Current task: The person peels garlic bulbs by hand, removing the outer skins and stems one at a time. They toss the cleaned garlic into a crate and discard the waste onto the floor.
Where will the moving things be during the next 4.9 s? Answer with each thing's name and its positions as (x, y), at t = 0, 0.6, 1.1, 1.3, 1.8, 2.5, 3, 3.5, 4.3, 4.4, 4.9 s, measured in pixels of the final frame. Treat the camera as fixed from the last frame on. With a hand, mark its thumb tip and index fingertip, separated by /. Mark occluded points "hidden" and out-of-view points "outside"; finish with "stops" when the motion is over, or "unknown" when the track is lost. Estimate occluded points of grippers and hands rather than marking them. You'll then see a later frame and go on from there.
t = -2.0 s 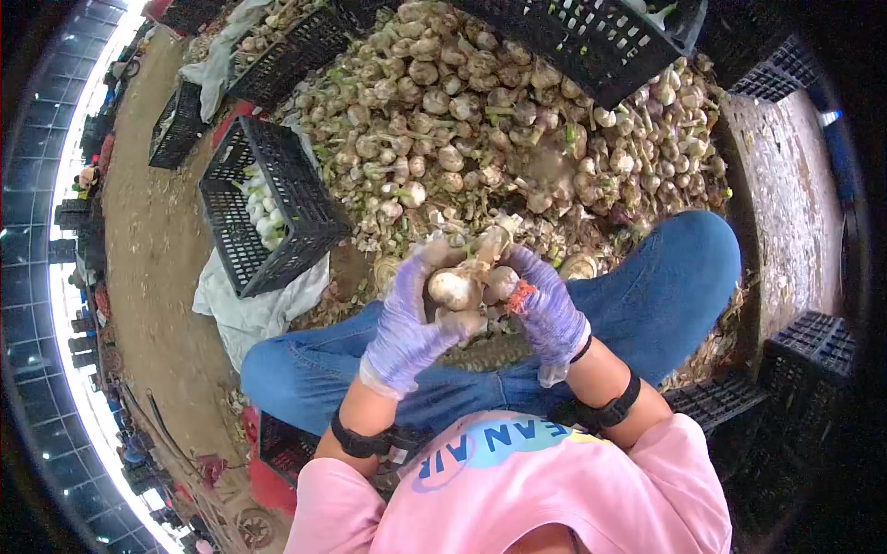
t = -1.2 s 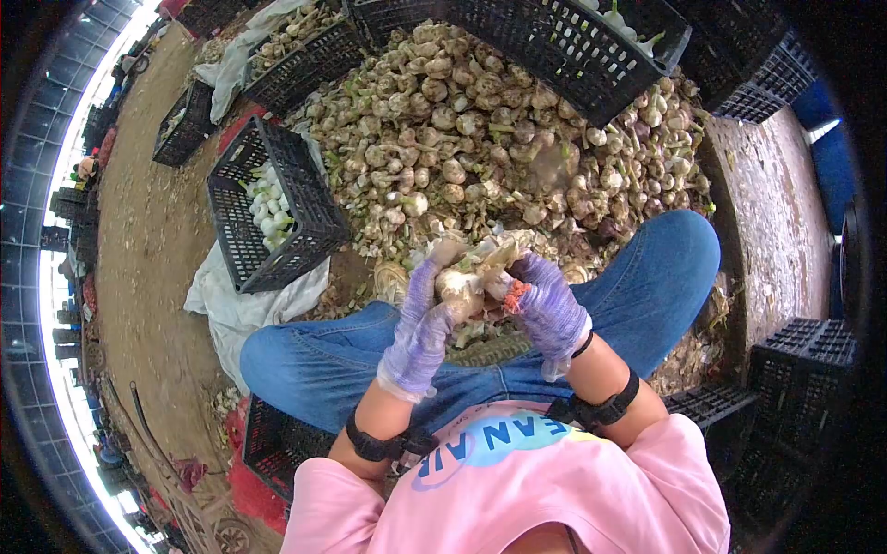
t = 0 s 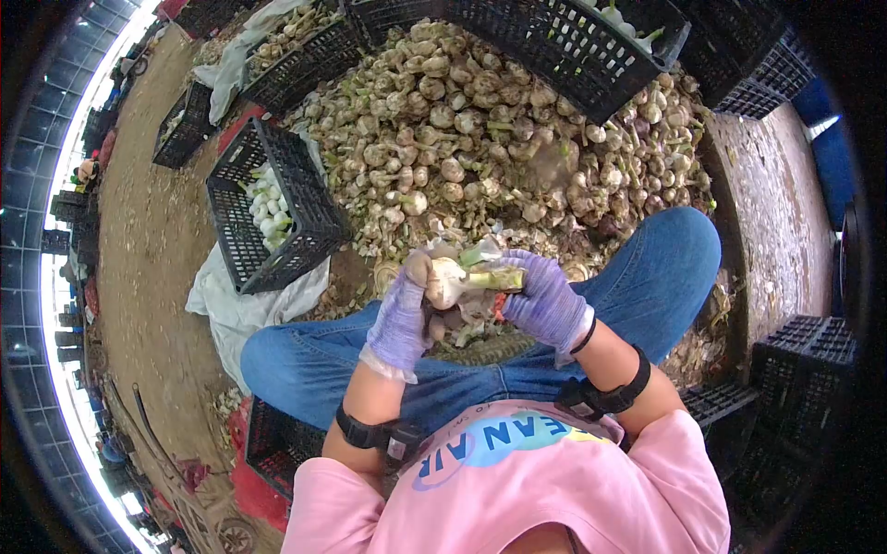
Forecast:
garlic bulb with green stem: (445, 283) (458, 280) (468, 276) (468, 280) (465, 286) (471, 294) (464, 297) (460, 289) (448, 274) (449, 274) (467, 277)
left hand: (425, 266)/(448, 251) (435, 269)/(456, 242) (448, 292)/(445, 255) (467, 299)/(458, 265) (447, 306)/(433, 273) (495, 321)/(473, 249) (450, 295)/(459, 239) (442, 269)/(453, 245) (425, 272)/(439, 248) (432, 278)/(435, 254) (477, 298)/(464, 271)
right hand: (483, 302)/(474, 269) (567, 246)/(490, 257) (531, 251)/(523, 220) (496, 304)/(486, 267) (501, 272)/(491, 265) (497, 280)/(499, 274) (497, 288)/(483, 279) (513, 262)/(495, 257) (576, 220)/(541, 202) (544, 240)/(532, 208) (490, 296)/(489, 270)

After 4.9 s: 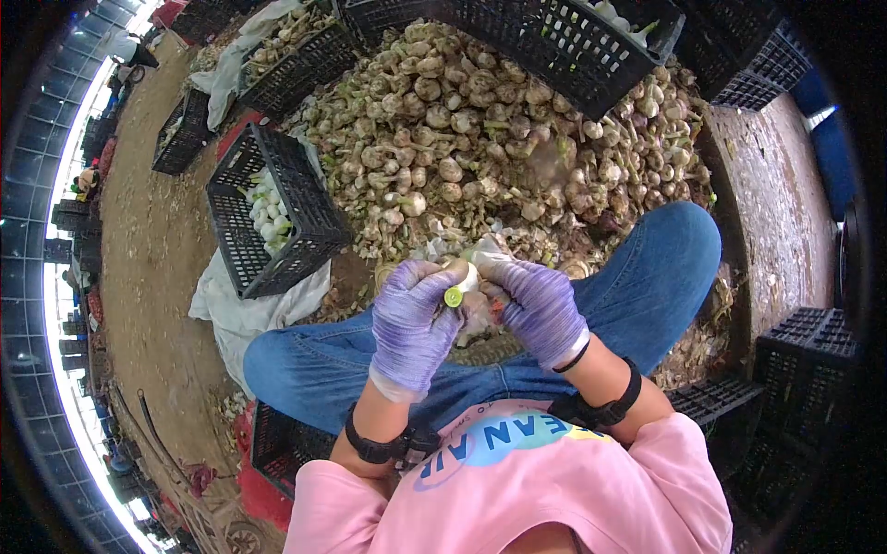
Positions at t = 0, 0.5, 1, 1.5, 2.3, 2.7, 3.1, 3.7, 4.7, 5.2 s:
garlic bulb with green stem: (463, 278) (430, 276) (408, 229) (263, 174) hidden hidden hidden hidden hidden hidden
small garlic bulb with green stem: hidden hidden hidden hidden (464, 194) (462, 263) (464, 289) (456, 284) (409, 239) (456, 246)
left hand: (474, 299)/(460, 272) (405, 299)/(396, 272) (389, 238)/(390, 219) (343, 165)/(335, 165) (476, 195)/(458, 174) (497, 302)/(454, 241) (486, 315)/(454, 277) (430, 254)/(469, 263) (383, 243)/(391, 217) (436, 241)/(453, 238)
right hand: (487, 297)/(485, 271) (546, 223)/(537, 214) (456, 287)/(447, 273) (474, 276)/(462, 257) (498, 213)/(497, 195) (514, 245)/(489, 226) (494, 272)/(480, 252) (496, 299)/(488, 275) (640, 212)/(617, 179) (487, 261)/(479, 237)

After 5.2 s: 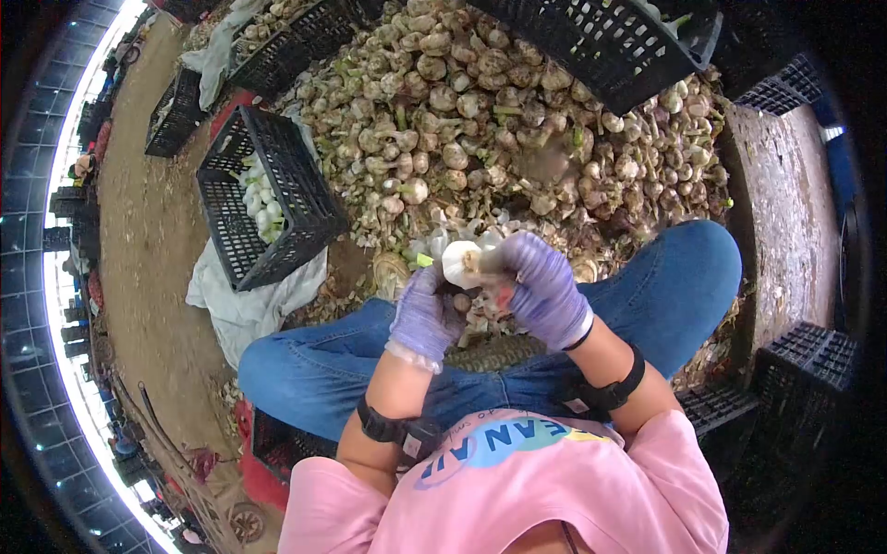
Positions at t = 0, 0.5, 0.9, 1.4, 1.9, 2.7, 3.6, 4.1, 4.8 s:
small garlic bulb with green stem: (462, 263) (469, 252) (462, 225) (451, 187) (448, 244) (441, 360) (457, 344) (431, 356) (452, 332)
garlic bulb with green stem: hidden hidden hidden (457, 145) (476, 297) (460, 307) (470, 294) (479, 313) (484, 279)
left hand: (439, 254)/(458, 249) (455, 229)/(470, 229) (415, 143)/(396, 127) (460, 150)/(453, 128) (499, 352)/(464, 254) (440, 331)/(467, 274) (448, 305)/(468, 263) (449, 335)/(448, 301) (438, 264)/(471, 254)
right hand: (496, 285)/(488, 259) (504, 260)/(501, 243) (509, 247)/(501, 224) (496, 250)/(491, 221) (509, 284)/(499, 277) (492, 323)/(485, 283) (549, 290)/(497, 275) (631, 246)/(602, 237) (525, 304)/(519, 277)

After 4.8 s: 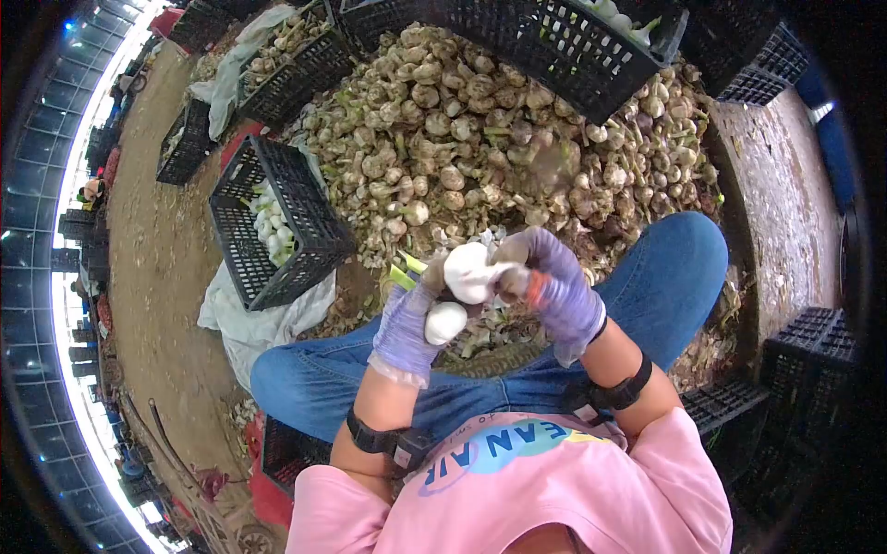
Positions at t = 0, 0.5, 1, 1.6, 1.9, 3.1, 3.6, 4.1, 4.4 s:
small garlic bulb with green stem: (445, 323) (442, 221) hidden hidden hidden hidden hidden hidden hidden
garlic bulb with green stem: (470, 271) (462, 184) hidden hidden hidden hidden hidden hidden hidden
small garlic bulb with green stem: hidden hidden hidden (473, 213) (470, 275) (465, 274) (440, 263) (461, 244) (434, 231)
left hand: (429, 261)/(460, 254) (429, 157)/(456, 165) (443, 123)/(433, 110) (478, 233)/(467, 190) (465, 282)/(470, 250) (443, 266)/(472, 244) (413, 276)/(412, 240) (438, 247)/(447, 230) (407, 222)/(425, 225)
right hand: (505, 289)/(500, 266) (529, 237)/(524, 230) (525, 219)/(519, 218) (516, 217)/(504, 212) (490, 256)/(483, 245) (542, 275)/(501, 254) (596, 214)/(577, 190) (478, 289)/(475, 283) (483, 265)/(484, 258)

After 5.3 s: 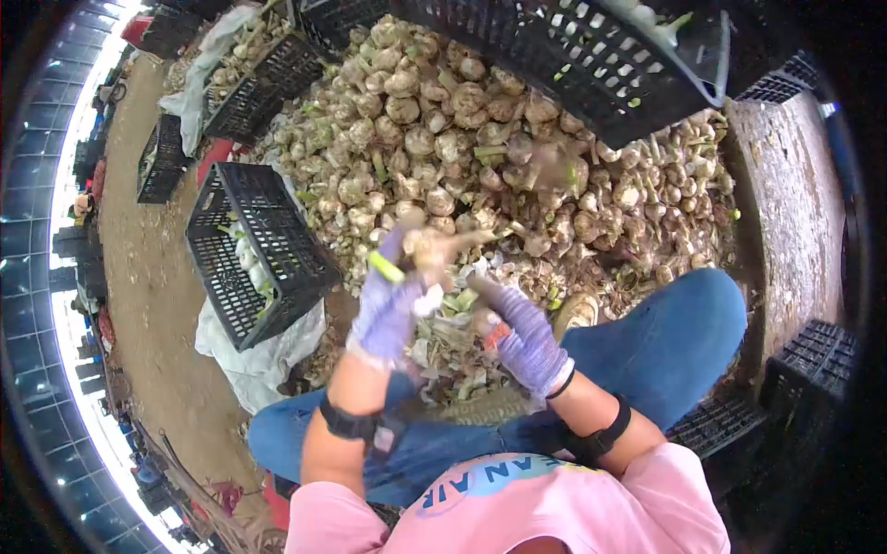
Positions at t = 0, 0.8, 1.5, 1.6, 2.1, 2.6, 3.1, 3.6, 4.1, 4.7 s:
small garlic bulb with green stem: (428, 298) (436, 476) (443, 465) (443, 463) (435, 475) (426, 488) (413, 454) (402, 423) (424, 152) hidden
garlic bulb with green stem: (428, 251) (440, 433) (447, 441) (445, 424) (452, 432) (438, 454) (444, 419) (401, 388) (480, 68) hidden
left hand: (435, 273)/(415, 215) (440, 477)/(425, 388) (453, 487)/(429, 416) (440, 452)/(438, 383) (451, 442)/(447, 391) (437, 497)/(448, 406) (418, 441)/(429, 389) (380, 391)/(393, 360) (331, 138)/(390, 94) (395, 242)/(388, 231)
right hand: (481, 323)/(479, 287) (479, 437)/(467, 404) (475, 439)/(460, 415) (476, 430)/(465, 411) (480, 450)/(470, 420) (500, 466)/(466, 439) (482, 475)/(457, 424) (485, 427)/(483, 383) (495, 352)/(488, 346) (508, 298)/(505, 279)

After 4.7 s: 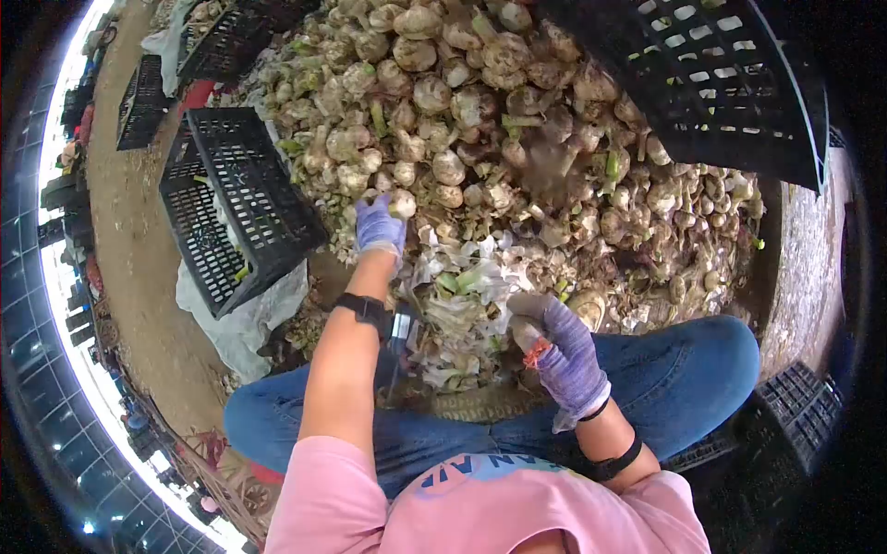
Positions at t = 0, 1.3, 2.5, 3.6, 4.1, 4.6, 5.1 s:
garlic bulb with green stem: (401, 205) (440, 499) (415, 532) (432, 423) (426, 369) (425, 341) hidden
left hand: (390, 210)/(383, 196) (456, 494)/(434, 493) (377, 553)/(393, 511) (390, 405)/(423, 375) (388, 364)/(410, 342) (376, 325)/(388, 309) (388, 232)/(361, 213)
right hand: (530, 343)/(525, 302) (476, 518)/(465, 480) (548, 485)/(582, 456) (467, 460)/(469, 437) (519, 430)/(517, 397) (449, 423)/(447, 406) (463, 357)/(466, 340)

